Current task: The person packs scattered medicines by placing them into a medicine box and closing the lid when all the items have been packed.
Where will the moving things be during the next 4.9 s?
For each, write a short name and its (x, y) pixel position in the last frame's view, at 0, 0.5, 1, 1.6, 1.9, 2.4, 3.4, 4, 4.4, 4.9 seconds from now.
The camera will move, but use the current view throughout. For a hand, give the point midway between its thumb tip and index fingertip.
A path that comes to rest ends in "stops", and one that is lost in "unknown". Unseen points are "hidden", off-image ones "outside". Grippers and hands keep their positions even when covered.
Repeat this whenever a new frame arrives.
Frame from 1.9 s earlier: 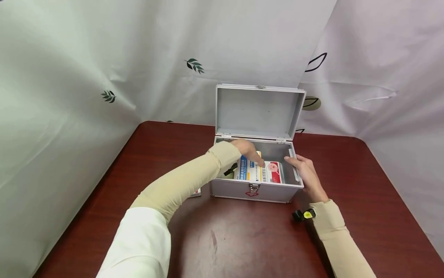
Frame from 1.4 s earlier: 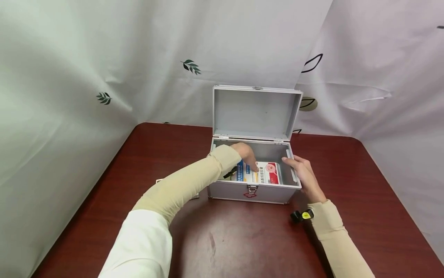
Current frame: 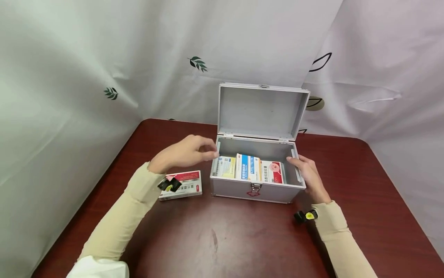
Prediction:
red and white medicine box: (180, 185) (180, 185) (181, 193) (208, 163) (246, 153) (263, 159) (277, 168) stops
left hand: (211, 155) (177, 188) (172, 196) (204, 165) (251, 149) (270, 150) (283, 165) (267, 165) (249, 162) (252, 167)

